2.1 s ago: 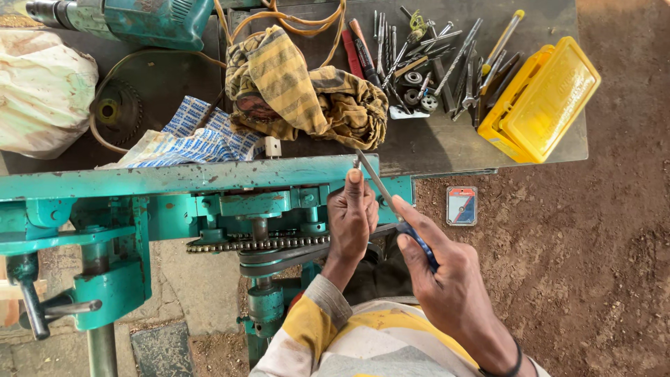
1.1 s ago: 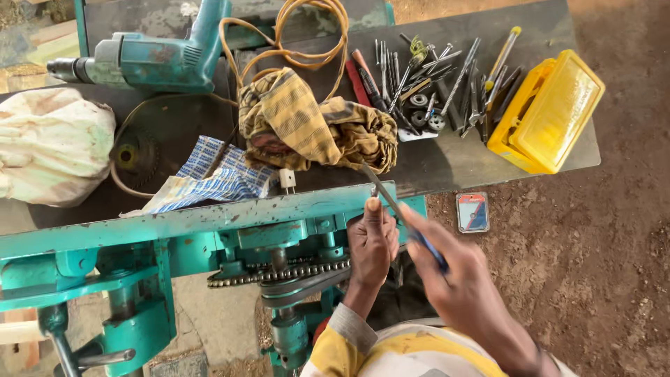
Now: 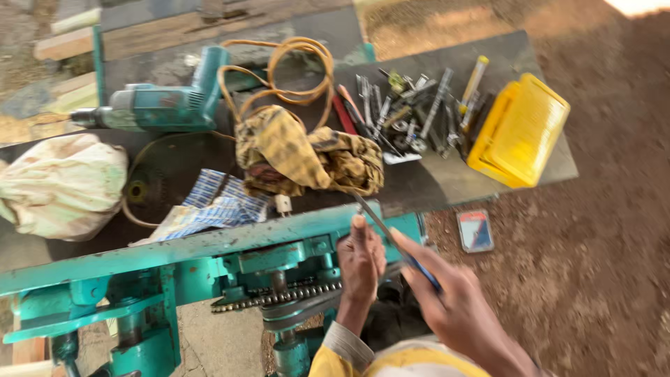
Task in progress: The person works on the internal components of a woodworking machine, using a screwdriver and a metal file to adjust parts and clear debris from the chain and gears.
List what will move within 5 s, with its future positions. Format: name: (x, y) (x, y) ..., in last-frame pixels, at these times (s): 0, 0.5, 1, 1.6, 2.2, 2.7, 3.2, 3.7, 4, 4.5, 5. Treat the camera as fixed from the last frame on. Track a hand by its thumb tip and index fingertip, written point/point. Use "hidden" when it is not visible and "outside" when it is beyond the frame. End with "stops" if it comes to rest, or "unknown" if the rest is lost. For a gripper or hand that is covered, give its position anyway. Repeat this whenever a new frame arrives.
blue-handled metal file: (396, 243) (446, 202) (418, 222) (399, 237) (398, 234) (378, 207) (369, 192) stops
small metal bit: (359, 210) (355, 214) (356, 206) (364, 196) (370, 193) (375, 195) (375, 192) (371, 189) (373, 186) (374, 187) (370, 183)
left hand: (354, 223)/(366, 255) (347, 225)/(360, 255) (349, 217)/(362, 245) (360, 207)/(370, 240) (368, 203)/(376, 236) (374, 203)/(385, 231) (373, 201)/(392, 223) (368, 200)/(390, 211) (372, 199)/(396, 214) (371, 196)/(391, 211) (367, 191)/(383, 219)
right hand: (391, 240)/(382, 203) (463, 225)/(450, 194) (430, 249)/(421, 214) (415, 256)/(401, 224) (414, 251)/(402, 219) (394, 232)/(386, 202) (385, 213)/(377, 185) (387, 211)/(379, 185) (387, 209)/(378, 183) (385, 204)/(378, 176) (383, 206)/(372, 177)

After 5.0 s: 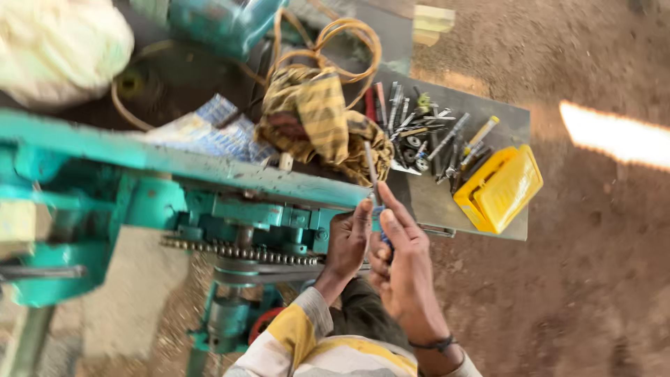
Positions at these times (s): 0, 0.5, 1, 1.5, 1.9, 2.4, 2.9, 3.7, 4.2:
blue-handled metal file: (377, 198) (405, 231) (407, 234) (400, 236) (396, 238) (397, 238) (393, 244) (379, 231) (389, 239)
left hand: (367, 201)/(369, 232) (349, 203)/(349, 239) (367, 219)/(375, 238) (367, 207)/(368, 228) (373, 205)/(376, 228) (371, 203)/(368, 238) (376, 208)/(390, 224) (366, 203)/(379, 228) (376, 198)/(382, 224)
right hand: (389, 217)/(382, 189) (416, 252)/(408, 222) (417, 252)/(409, 222) (412, 251)/(401, 222) (410, 254)/(399, 224) (409, 255)/(400, 226) (398, 264)/(398, 232) (385, 247)/(386, 219) (390, 256)/(390, 223)

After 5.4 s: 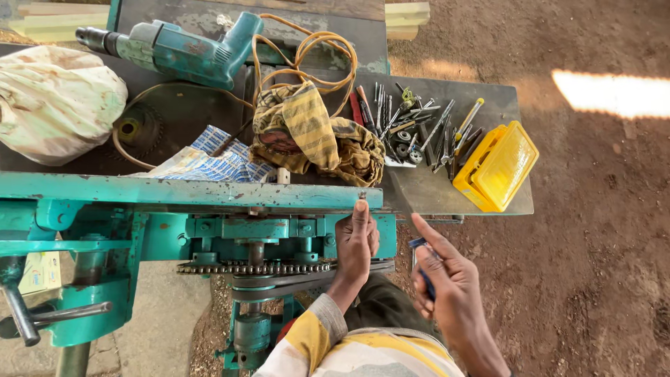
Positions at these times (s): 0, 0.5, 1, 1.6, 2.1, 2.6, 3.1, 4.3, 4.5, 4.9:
blue-handled metal file: (411, 228) (391, 237) (377, 217) (384, 249) (390, 236) (374, 224) (416, 257) (370, 231) (388, 268) (387, 261)
small metal bit: (362, 196) (366, 198) (367, 201) (360, 205) (370, 205) (364, 219) (360, 226) (355, 221) (359, 222) (360, 224)
left hand: (357, 205)/(361, 237) (365, 206)/(370, 236) (366, 210)/(375, 241) (358, 213)/(370, 242) (368, 215)/(375, 244) (363, 232)/(373, 260) (354, 236)/(361, 266) (352, 230)/(363, 256) (357, 232)/(364, 263) (358, 234)/(363, 266)
right hand: (422, 253)/(418, 220) (395, 262)/(393, 227) (384, 241)/(383, 209) (390, 263)/(384, 226) (391, 254)/(389, 220) (387, 256)/(382, 223) (426, 284)/(420, 246) (381, 257)/(378, 226) (390, 282)/(387, 248) (391, 281)/(387, 248)

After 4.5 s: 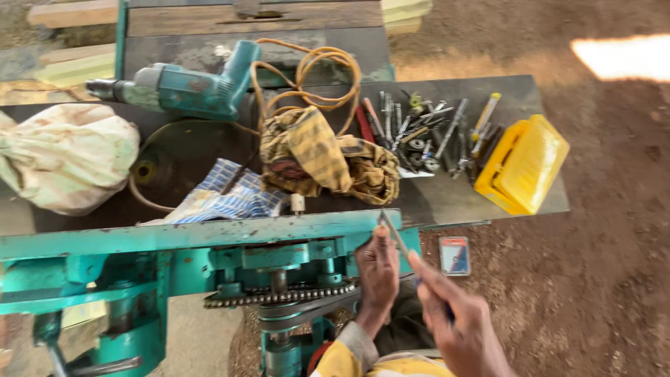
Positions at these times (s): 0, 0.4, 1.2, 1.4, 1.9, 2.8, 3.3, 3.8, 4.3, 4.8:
blue-handled metal file: (412, 266) (411, 259) (413, 271) (380, 219) (428, 245) (413, 241) (396, 208) (392, 208) (400, 230) (418, 230)
small metal bit: (380, 221) (381, 223) (381, 227) (373, 226) (374, 222) (386, 204) (392, 204) (390, 209) hidden hidden
left hand: (379, 231)/(388, 261) (380, 233)/(387, 264) (380, 237)/(390, 263) (372, 239)/(389, 260) (369, 230)/(377, 260) (386, 213)/(397, 238) (392, 214)/(409, 234) (391, 215)/(405, 237) (395, 237)/(410, 241) (404, 243)/(414, 252)
right hand: (416, 280)/(410, 246) (417, 279)/(410, 246) (419, 292)/(411, 259) (392, 243)/(381, 213) (446, 263)/(434, 236) (422, 263)/(415, 229) (406, 233)/(400, 201) (406, 239)/(400, 204) (404, 247)/(399, 215) (429, 241)/(416, 211)

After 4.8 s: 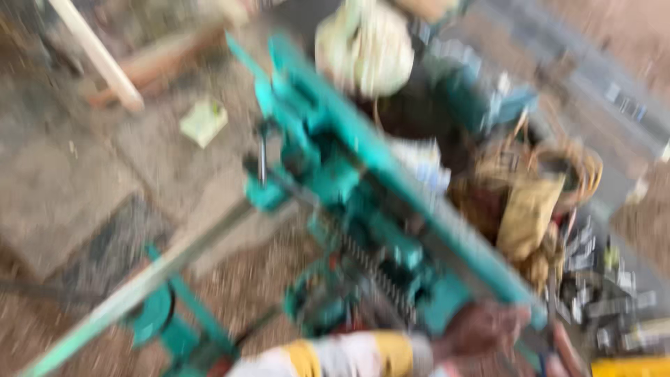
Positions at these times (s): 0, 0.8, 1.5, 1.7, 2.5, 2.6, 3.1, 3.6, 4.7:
blue-handled metal file: (555, 319) (546, 335) (566, 326) (567, 319) (554, 314) (552, 315) (552, 321) (549, 286) (567, 281)
small metal bit: hidden (516, 272) (538, 272) (540, 274) (537, 274) (537, 273) (540, 279) (539, 273) (551, 281)
left hand: (520, 315)/(518, 331) (509, 280)/(510, 304) (531, 280)/(527, 309) (535, 281)/(530, 309) (534, 283)/(531, 308) (531, 279)/(527, 308) (539, 281)/(528, 306) (537, 275)/(524, 302) (549, 285)/(534, 307)
right hand: (560, 335)/(567, 305) (546, 359)/(555, 334) (572, 350)/(575, 318) (572, 342)/(574, 311) (566, 341)/(562, 309) (565, 343)/(561, 312) (560, 345)/(560, 317) (555, 308)/(555, 286) (572, 304)/(570, 281)

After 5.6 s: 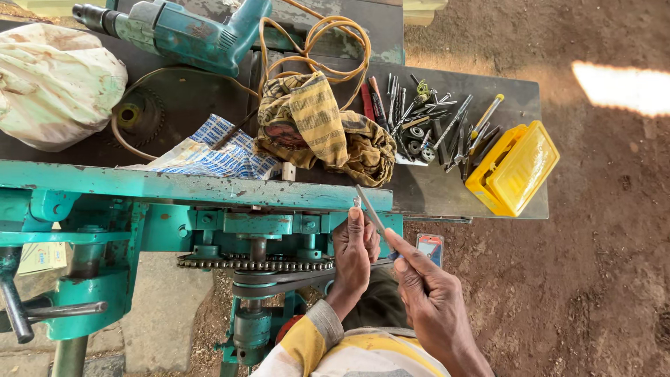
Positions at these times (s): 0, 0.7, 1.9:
blue-handled metal file: (387, 240) (376, 238) (428, 196)
small metal bit: (356, 203) (355, 206) (354, 221)
left hand: (350, 213)/(363, 240) (351, 216)/(362, 244) (347, 235)/(359, 262)
right hand: (399, 266)/(391, 232) (387, 270)/(381, 235) (432, 220)/(427, 192)

